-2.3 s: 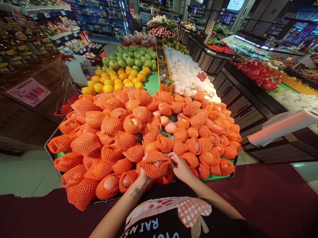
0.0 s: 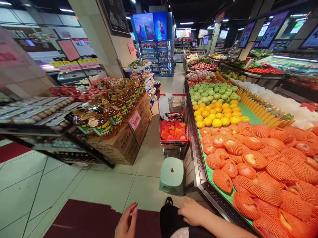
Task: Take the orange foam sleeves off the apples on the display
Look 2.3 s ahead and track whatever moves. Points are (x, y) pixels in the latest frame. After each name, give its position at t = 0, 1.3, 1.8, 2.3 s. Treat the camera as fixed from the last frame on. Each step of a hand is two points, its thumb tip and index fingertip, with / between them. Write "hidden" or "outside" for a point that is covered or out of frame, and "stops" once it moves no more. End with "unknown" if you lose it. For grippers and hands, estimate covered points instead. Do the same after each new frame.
orange foam net sleeve: hidden hidden (168, 131) (153, 151)
left hand: (136, 210)/(137, 205) (167, 120)/(167, 120) (174, 131)/(175, 131) (179, 135)/(180, 135)
right hand: (183, 220)/(178, 217) (176, 124)/(178, 125) (168, 126)/(172, 130) (154, 148)/(155, 155)

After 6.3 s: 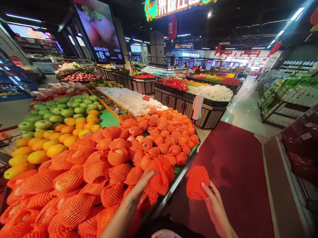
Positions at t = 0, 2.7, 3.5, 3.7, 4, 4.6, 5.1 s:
orange foam net sleeve: (197, 182) (195, 147) (174, 140) (180, 148) (181, 148) (167, 139) (169, 137)
bunch of orange foam sleeves: (160, 176) (127, 123) stops
left hand: (156, 169)/(158, 171) (171, 144)/(169, 135) (174, 141)/(172, 139) unknown
right hand: (201, 187)/(201, 181) (198, 146)/(195, 146) (183, 141)/(180, 140) (183, 141)/(184, 143) (182, 143)/(180, 141) (168, 133)/(169, 135) (170, 130)/(171, 132)

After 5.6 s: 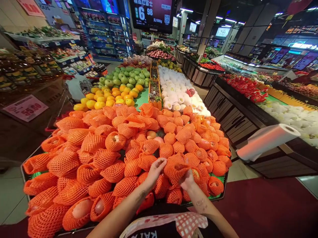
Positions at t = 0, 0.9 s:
orange foam net sleeve: (176, 169) (180, 122)
pink-red apple: (177, 170) (179, 122)
left hand: (168, 161)/(168, 161) (120, 179)/(123, 177)
right hand: (184, 160)/(176, 159) (180, 116)/(182, 119)

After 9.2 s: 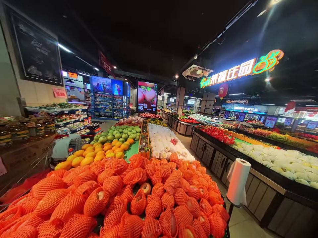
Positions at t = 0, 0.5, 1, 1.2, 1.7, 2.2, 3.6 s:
orange foam net sleeve: hidden outside outside outside (163, 232) (151, 187) hidden
pink apple: hidden outside outside outside (163, 234) (151, 187) hidden
yellow-red apple: (146, 188) (146, 188) (146, 188) (146, 188) (146, 186) (137, 193) (147, 211)

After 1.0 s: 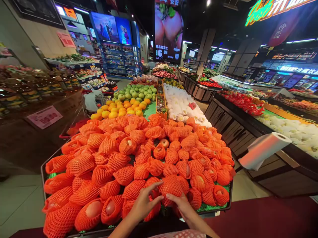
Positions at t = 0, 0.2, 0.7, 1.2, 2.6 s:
orange foam net sleeve: (171, 188) (176, 183) (181, 175) (170, 143) hidden
pink apple: (171, 190) (176, 184) (181, 176) (170, 143) hidden
yellow-red apple: (164, 143) (164, 143) (165, 141) (158, 145) (167, 159)
left hand: (163, 196)/(163, 183) (163, 175)/(165, 170) (167, 146)/(166, 139) (158, 150)/(159, 138) (168, 165)/(166, 152)
right hand: (167, 195)/(167, 183) (173, 188)/(173, 178) (179, 184)/(181, 168) (172, 149)/(172, 137) (202, 179)/(199, 175)

